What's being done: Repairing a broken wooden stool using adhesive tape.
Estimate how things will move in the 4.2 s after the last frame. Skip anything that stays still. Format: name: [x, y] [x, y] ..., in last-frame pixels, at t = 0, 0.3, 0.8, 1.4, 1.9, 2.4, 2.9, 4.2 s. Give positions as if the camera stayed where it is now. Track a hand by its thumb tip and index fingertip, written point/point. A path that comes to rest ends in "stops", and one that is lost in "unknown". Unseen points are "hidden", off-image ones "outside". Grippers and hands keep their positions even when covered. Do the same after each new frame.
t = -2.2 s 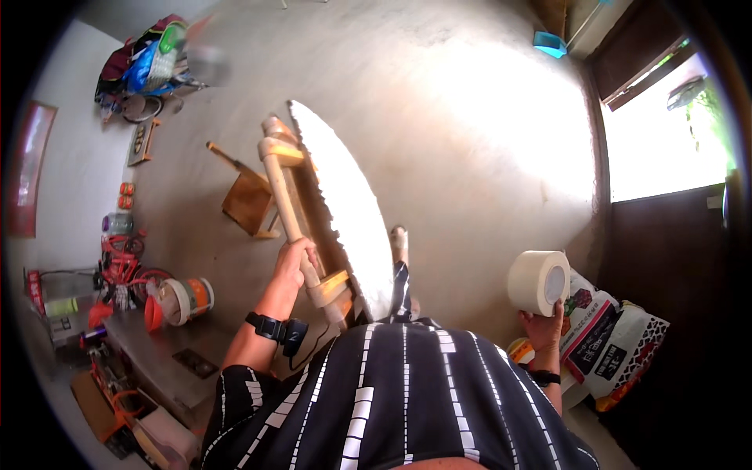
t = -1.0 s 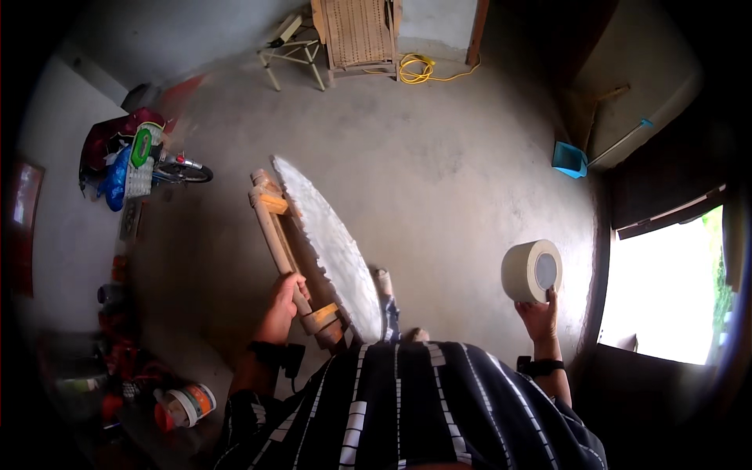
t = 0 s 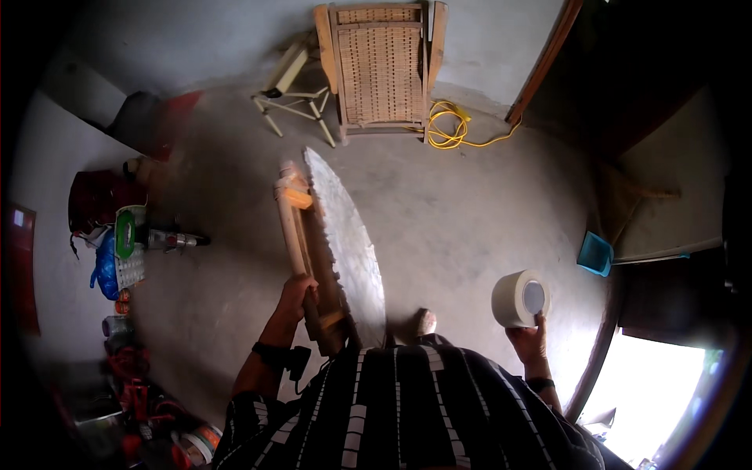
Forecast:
round wooden folding stool: [331, 249] [330, 199] [335, 191] [333, 197] [330, 188] stops
roll of wide adhesive tape: [521, 298] [502, 276] [469, 209] [406, 156] [379, 149] [377, 157] [387, 161] [352, 109]
left hand: [313, 276]/[309, 281] [316, 216]/[312, 220] [319, 213]/[316, 216] [306, 227]/[306, 227] [301, 229]/[296, 225] [289, 230]/[282, 219] [281, 212]/[279, 211] [328, 220]/[323, 219]
right hand: [540, 309]/[516, 306] [523, 283]/[501, 276] [489, 205]/[469, 211] [420, 155]/[402, 163] [392, 149]/[373, 156] [387, 159]/[366, 165] [396, 164]/[374, 169] [366, 106]/[359, 110]

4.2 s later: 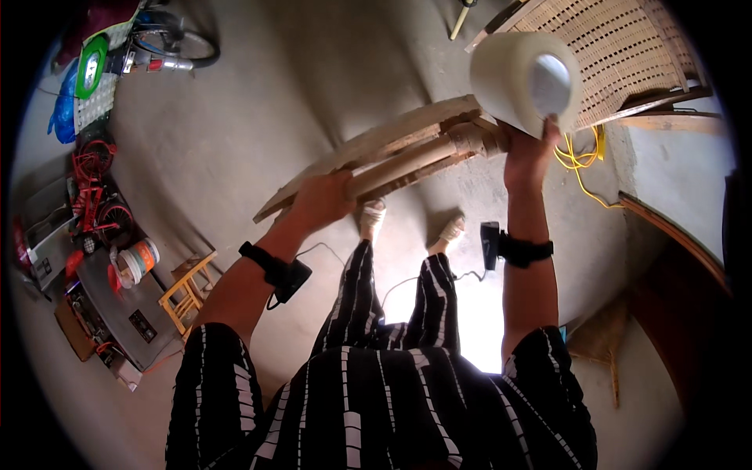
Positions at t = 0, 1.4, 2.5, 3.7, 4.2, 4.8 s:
round wooden folding stool: [382, 153] [369, 169] [245, 188] [229, 212] [227, 220] [222, 225]
roll of wide adhesive tape: [526, 82] [563, 114] [250, 106] [375, 140] [343, 130] [309, 119]
left hand: [350, 190]/[346, 180] [293, 228]/[290, 214] [251, 211]/[213, 177] [183, 243]/[186, 242] [186, 249]/[188, 252] [171, 272]/[182, 257]
right hand: [551, 114]/[532, 90] [576, 136]/[555, 120] [243, 140]/[301, 100] [390, 144]/[385, 139] [352, 127]/[351, 132] [317, 123]/[318, 131]

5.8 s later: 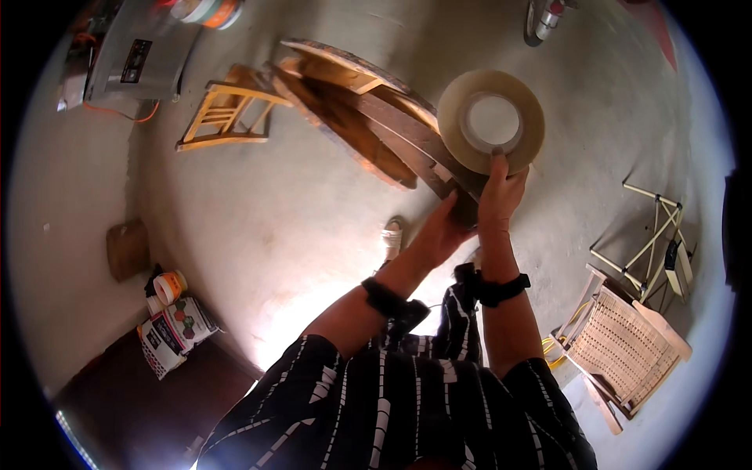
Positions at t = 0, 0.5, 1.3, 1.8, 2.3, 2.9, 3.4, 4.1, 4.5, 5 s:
round wooden folding stool: [370, 117] [346, 105] [364, 79] [389, 65] [439, 56] [466, 73] [462, 89] [457, 110] [466, 125] [474, 99]
roll of wide adhesive tape: [491, 121] [462, 86] [461, 61] [492, 80] [518, 102] [554, 193] [519, 151] [562, 81] [558, 78] [590, 96]
left hand: [462, 201]/[470, 184] [447, 182]/[456, 176] [407, 122]/[433, 139] [424, 124]/[439, 133] [445, 125]/[452, 133] [417, 110]/[419, 123] [419, 111]/[423, 129] [501, 78]/[496, 91] [493, 55]/[494, 81] [397, 110]/[384, 103]
right hand: [489, 148]/[510, 143] [462, 110]/[507, 112] [445, 76]/[497, 97] [477, 90]/[515, 124] [514, 111]/[524, 128] [561, 208]/[545, 204] [500, 164]/[510, 157] [574, 107]/[555, 87] [575, 103]/[560, 91] [601, 117]/[590, 104]

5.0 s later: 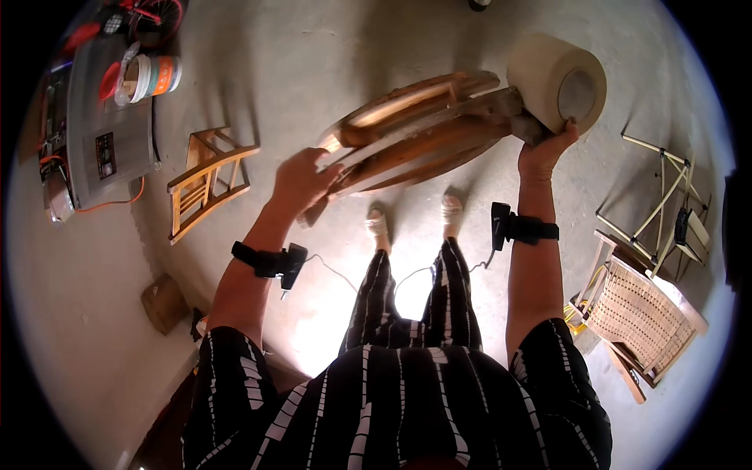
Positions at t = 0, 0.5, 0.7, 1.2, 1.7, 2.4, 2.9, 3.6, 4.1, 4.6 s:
round wooden folding stool: [411, 135] [404, 129] [397, 129] [413, 118] [413, 118] [407, 115] [404, 119] [421, 132] [425, 133] [401, 149]
roll of wide adhesive tape: [556, 85] [581, 76] [540, 88] [337, 117] [314, 117] [323, 108] [327, 102] [312, 85] [321, 86] [333, 115]
left hand: [337, 172]/[325, 165] [313, 149]/[320, 145] [315, 140]/[321, 138] [294, 136]/[303, 115] [289, 132]/[303, 119] [294, 125]/[303, 115] [301, 114]/[294, 98] [294, 93]/[282, 75] [302, 98]/[279, 79] [322, 127]/[287, 105]
right hand: [573, 115]/[559, 92] [592, 106]/[576, 85] [554, 128]/[553, 110] [357, 121]/[375, 92] [331, 117]/[344, 87] [395, 134]/[401, 132] [409, 171]/[410, 157] [428, 202]/[419, 187] [427, 210]/[430, 186] [408, 137]/[416, 124]

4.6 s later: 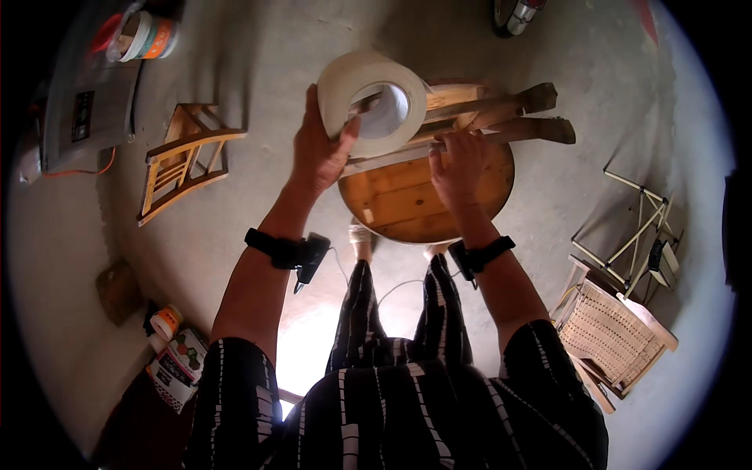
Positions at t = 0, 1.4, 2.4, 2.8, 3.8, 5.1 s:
round wooden folding stool: [432, 153] [432, 150] [423, 144] [422, 158] [420, 135] [411, 129]
roll of wide adhesive tape: [371, 103] [358, 89] [357, 60] [348, 54] [316, 44] [260, 119]
left hand: [358, 114]/[318, 82] [331, 92]/[356, 102] [333, 54]/[343, 58] [331, 53]/[341, 60] [279, 49]/[315, 46] [237, 131]/[272, 117]
right hand: [431, 142]/[442, 131] [428, 157]/[428, 142] [443, 189]/[439, 167] [450, 219]/[451, 201] [437, 187]/[481, 195] [439, 174]/[475, 181]

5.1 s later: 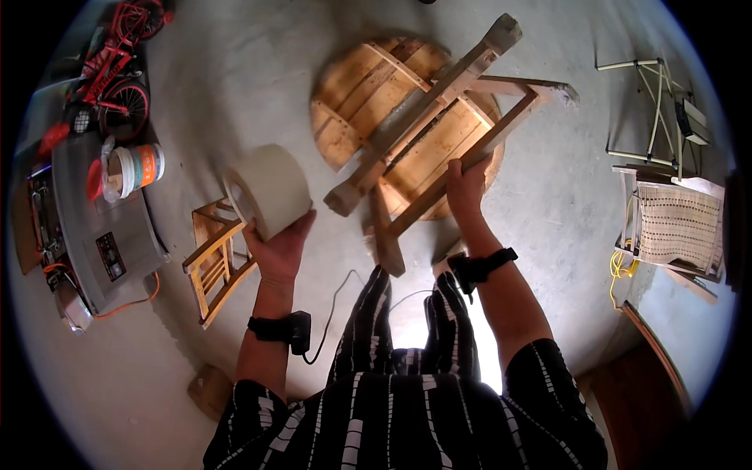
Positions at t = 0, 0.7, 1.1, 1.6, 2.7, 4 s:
roll of wide adhesive tape: [268, 190] [256, 175] [243, 274] [254, 241] [253, 248] [239, 215]
left hand: [252, 211]/[277, 183] [239, 202]/[265, 171] [229, 294]/[246, 267] [232, 252]/[243, 239] [227, 250]/[244, 242] [215, 215]/[232, 212]
right hand: [456, 156]/[491, 145] [444, 140]/[485, 129] [431, 177]/[463, 168] [451, 218]/[450, 225] [354, 149]/[358, 151] [386, 179]/[393, 180]

